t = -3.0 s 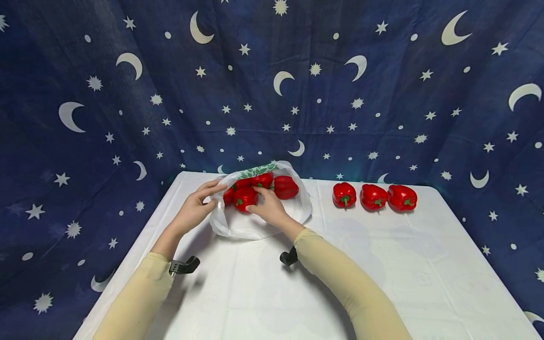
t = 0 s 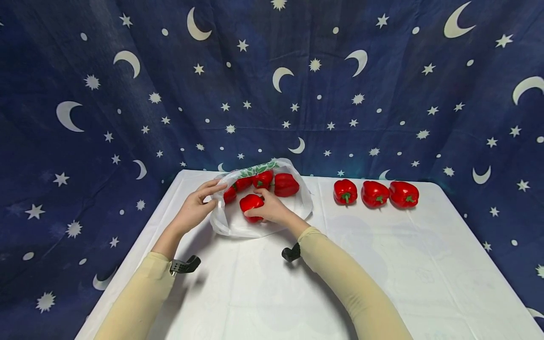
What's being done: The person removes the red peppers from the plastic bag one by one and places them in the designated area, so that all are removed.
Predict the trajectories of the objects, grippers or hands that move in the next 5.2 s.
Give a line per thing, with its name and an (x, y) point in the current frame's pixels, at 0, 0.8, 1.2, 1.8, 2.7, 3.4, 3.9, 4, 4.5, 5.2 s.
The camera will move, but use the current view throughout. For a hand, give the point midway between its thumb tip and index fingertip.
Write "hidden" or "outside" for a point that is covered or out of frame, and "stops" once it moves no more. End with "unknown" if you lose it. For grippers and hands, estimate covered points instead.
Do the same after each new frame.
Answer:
red bell pepper: (252, 208) (258, 209) (273, 213) (313, 211) (388, 198) (440, 190) (441, 195) (440, 196) (439, 198) (436, 199)
right hand: (250, 202) (257, 205) (273, 209) (317, 208) (398, 192) (449, 186) (453, 191) (453, 191) (453, 195) (452, 197)

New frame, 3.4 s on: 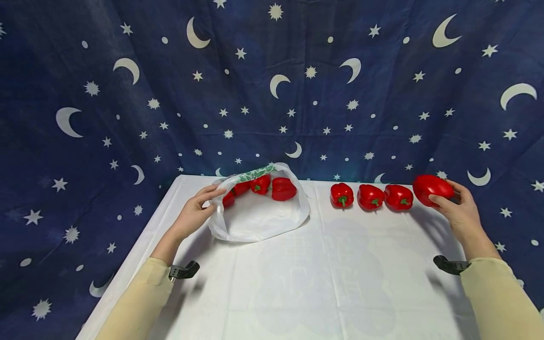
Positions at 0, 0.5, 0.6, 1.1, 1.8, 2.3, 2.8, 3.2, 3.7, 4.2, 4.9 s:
right hand: (441, 187) (446, 192) (445, 193) (445, 197) (444, 198) (445, 198) (450, 202) (454, 199) (430, 185) (394, 180) (332, 196)

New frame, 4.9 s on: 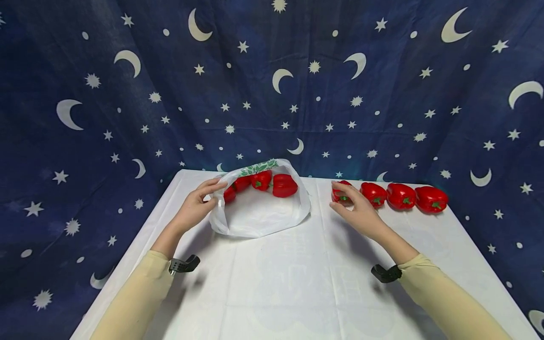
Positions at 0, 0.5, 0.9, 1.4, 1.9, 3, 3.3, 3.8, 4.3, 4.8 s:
right hand: (333, 194) (305, 205) (287, 209) (269, 206) (256, 201) (237, 193) (236, 194) (237, 194) (230, 192) (233, 195)

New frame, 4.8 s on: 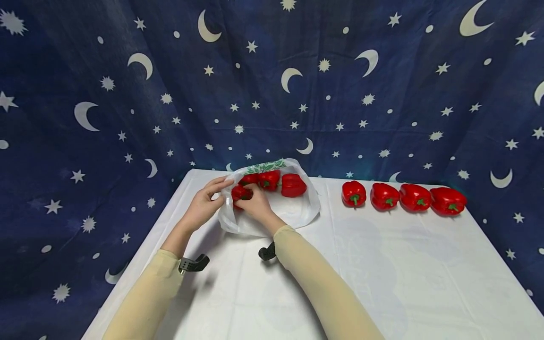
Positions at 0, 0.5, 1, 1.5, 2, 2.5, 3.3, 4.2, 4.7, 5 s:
red bell pepper: (241, 197) (249, 204) (256, 205) (257, 204) (258, 204) (265, 204) (300, 209) (346, 219) (358, 227) (358, 229)
right hand: (242, 194) (253, 200) (256, 201) (256, 202) (258, 203) (265, 202) (303, 206) (348, 217) (360, 223) (361, 226)

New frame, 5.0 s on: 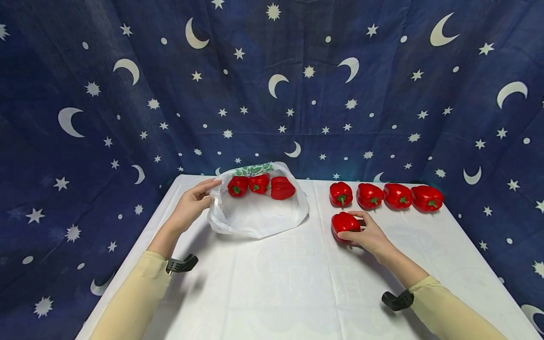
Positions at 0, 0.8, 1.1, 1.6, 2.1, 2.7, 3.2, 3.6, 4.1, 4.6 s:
right hand: (348, 224) (348, 224) (349, 224) (352, 223) (359, 214) (328, 211) (288, 211) (263, 206) (260, 195) (246, 195)

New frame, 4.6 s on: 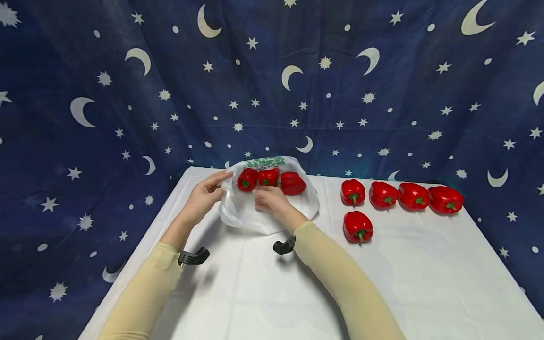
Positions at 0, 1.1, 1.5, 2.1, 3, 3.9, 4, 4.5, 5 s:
red bell pepper: (247, 179) (246, 180) (246, 181) (247, 189) (256, 202) (256, 202) (256, 202) (256, 201) (260, 199)
right hand: (255, 190) (252, 178) (252, 177) (253, 184) (260, 193) (254, 198) (254, 199) (253, 199) (258, 196)

